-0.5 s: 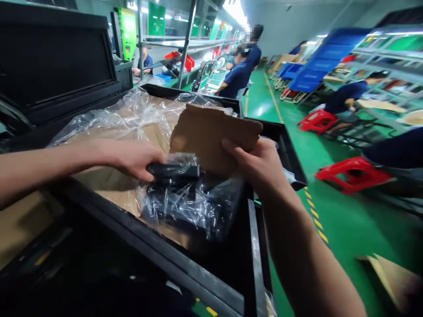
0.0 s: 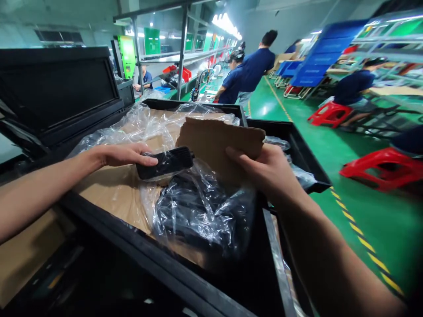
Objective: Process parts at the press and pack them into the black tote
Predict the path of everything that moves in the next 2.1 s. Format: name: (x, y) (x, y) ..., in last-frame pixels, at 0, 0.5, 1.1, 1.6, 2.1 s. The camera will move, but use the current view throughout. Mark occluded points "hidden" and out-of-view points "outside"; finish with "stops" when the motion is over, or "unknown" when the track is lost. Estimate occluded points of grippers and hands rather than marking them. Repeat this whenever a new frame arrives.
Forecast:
black plastic housing part: (165, 163) (168, 162) (172, 162) (174, 170) (176, 194)

